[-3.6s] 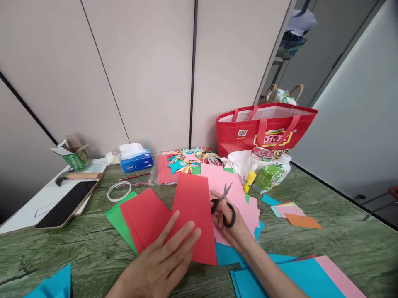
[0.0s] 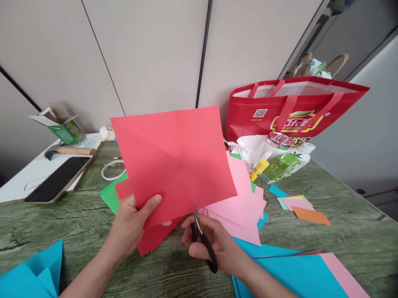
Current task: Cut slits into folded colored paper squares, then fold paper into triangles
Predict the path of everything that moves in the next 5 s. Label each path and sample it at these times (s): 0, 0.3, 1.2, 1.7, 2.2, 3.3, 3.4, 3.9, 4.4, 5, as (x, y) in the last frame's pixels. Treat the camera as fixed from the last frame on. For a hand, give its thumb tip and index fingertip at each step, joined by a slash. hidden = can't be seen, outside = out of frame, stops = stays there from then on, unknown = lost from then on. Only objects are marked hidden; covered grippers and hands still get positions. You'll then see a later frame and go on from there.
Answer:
left hand: (164, 197)/(161, 189) (164, 197)/(162, 191) (162, 197)/(161, 192) (162, 197)/(162, 194) (163, 197)/(161, 193) (166, 199)/(166, 201) (166, 199)/(166, 200) (166, 200)/(166, 202) (167, 200)/(165, 203) (170, 203)/(169, 207)
right hand: (189, 252)/(184, 230) (190, 253)/(184, 228) (189, 252)/(184, 227) (189, 253)/(184, 228) (188, 249)/(185, 230) (187, 249)/(187, 230) (189, 249)/(186, 230) (189, 246)/(187, 230) (188, 246)/(188, 232) (190, 243)/(191, 232)

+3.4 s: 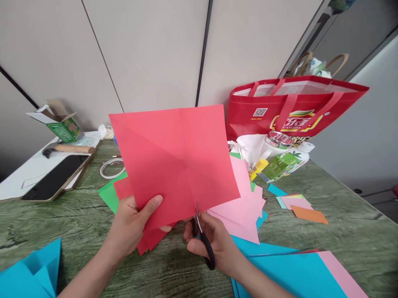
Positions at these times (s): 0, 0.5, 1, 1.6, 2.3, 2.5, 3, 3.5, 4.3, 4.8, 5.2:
red paper square: (182, 163) (182, 162) (181, 163) (185, 166) (185, 166) (185, 166) (190, 172) stops
black-handled scissors: (200, 231) (200, 230) (200, 228) (202, 229) (202, 228) (202, 227) (205, 227) (205, 228) (205, 225) stops
left hand: (166, 197)/(165, 199) (165, 198)/(165, 201) (166, 199)/(165, 201) (169, 201)/(168, 206) (168, 201)/(168, 206) (169, 201)/(167, 205) (173, 205)/(174, 213) (173, 205)/(173, 213) (173, 204)/(171, 213) (177, 206)/(176, 214) (176, 204)/(175, 215)
right hand: (188, 248)/(186, 228) (188, 245)/(187, 229) (188, 245)/(187, 230) (189, 241)/(190, 230) (188, 238)/(190, 228) (188, 238)/(189, 228) (189, 237)/(192, 229) (189, 234)/(191, 229) (186, 233)/(191, 231) (187, 236)/(188, 222) (189, 242)/(189, 214)

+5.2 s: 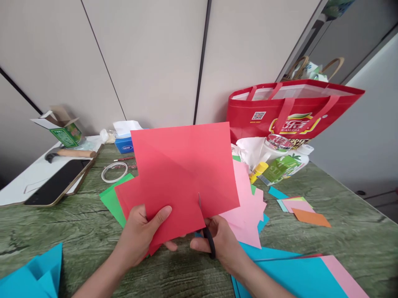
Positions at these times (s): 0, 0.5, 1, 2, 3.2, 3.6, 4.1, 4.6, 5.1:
red paper square: (189, 177) (190, 177) (190, 179) (190, 177) (194, 180) (194, 179) (194, 181) (192, 185) (180, 182)
black-handled scissors: (206, 228) (208, 224) (208, 225) (208, 223) (209, 221) (209, 221) (210, 219) (210, 219) (206, 222)
left hand: (177, 208)/(176, 218) (177, 207)/(177, 216) (177, 209)/(178, 220) (179, 209)/(180, 220) (181, 212)/(184, 218) (182, 213)/(184, 218) (182, 214)/(186, 214) (182, 215)/(186, 215) (173, 205)/(172, 207)
right hand: (190, 246)/(190, 218) (189, 236)/(191, 221) (188, 233)/(191, 225) (190, 231)/(198, 233) (193, 226)/(192, 214) (193, 226)/(192, 216) (195, 224)/(193, 210) (195, 224)/(192, 210) (192, 237)/(191, 218)

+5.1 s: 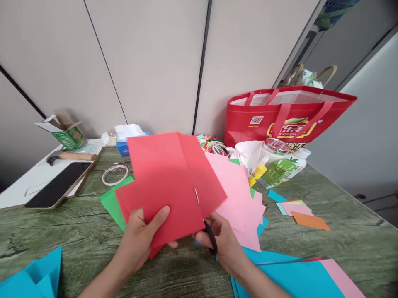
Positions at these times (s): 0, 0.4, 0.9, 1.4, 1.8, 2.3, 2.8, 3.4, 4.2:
red paper square: (180, 185) (160, 184) (171, 241) (165, 213) (176, 184) (187, 192) (169, 171) (169, 163) (177, 172)
black-handled scissors: (206, 225) (219, 225) (236, 202) (229, 207) (223, 215) (241, 203) (235, 204) (200, 237) (199, 240)
left hand: (174, 208)/(173, 210) (159, 200)/(156, 199) (149, 240)/(163, 222) unknown
right hand: (193, 240)/(191, 221) (207, 236)/(203, 220) (234, 198)/(223, 191) (218, 208)/(215, 197) (211, 212)/(210, 198) (220, 199)/(229, 185) (221, 200)/(224, 189) (187, 262)/(186, 234) (194, 268)/(184, 236)

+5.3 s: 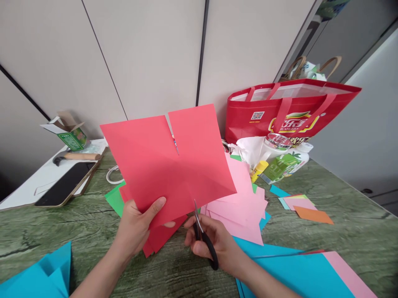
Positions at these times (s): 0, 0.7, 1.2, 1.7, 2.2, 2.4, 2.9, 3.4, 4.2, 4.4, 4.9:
red paper square: (178, 168) (178, 168) (183, 170) (183, 170) (182, 169) (184, 171) (188, 175) (187, 176) (166, 175) (152, 167) (185, 202)
black-handled scissors: (201, 233) (201, 232) (201, 232) (201, 231) (202, 229) (202, 229) (203, 229) (203, 228) (201, 230) (210, 231) (228, 199)
left hand: (168, 200)/(167, 197) (168, 200)/(166, 197) (171, 202)/(170, 202) (171, 203)/(168, 200) (171, 202)/(168, 199) (172, 204)/(170, 202) (176, 206)/(174, 207) (176, 207)/(174, 206) (170, 202)/(168, 204) (162, 197)/(159, 194) (172, 219)/(175, 212)
right hand: (193, 251)/(187, 231) (189, 248)/(188, 234) (189, 251)/(188, 228) (190, 244)/(190, 228) (189, 241)/(190, 231) (189, 243)/(189, 228) (190, 241)/(192, 228) (190, 235)/(193, 229) (191, 244)/(189, 229) (204, 244)/(199, 230) (219, 201)/(216, 191)

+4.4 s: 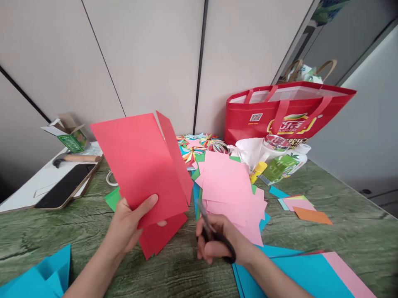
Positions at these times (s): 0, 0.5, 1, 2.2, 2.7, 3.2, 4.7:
red paper square: (152, 168) (186, 203) (186, 204) (184, 187) (171, 172) (174, 165) (184, 179)
black-handled scissors: (210, 232) (228, 200) (235, 196) (238, 194) (203, 233) (205, 227) (208, 226)
left hand: (162, 198)/(159, 195) (173, 220)/(176, 213) (162, 203)/(165, 197) (161, 197)/(163, 194) (157, 190)/(155, 184) (159, 190)/(156, 185) (170, 201)/(170, 196)
right hand: (204, 245)/(199, 231) (219, 201)/(216, 192) (218, 200)/(225, 192) (224, 194)/(230, 189) (201, 255)/(189, 227) (199, 240)/(192, 215) (194, 236)/(193, 223)

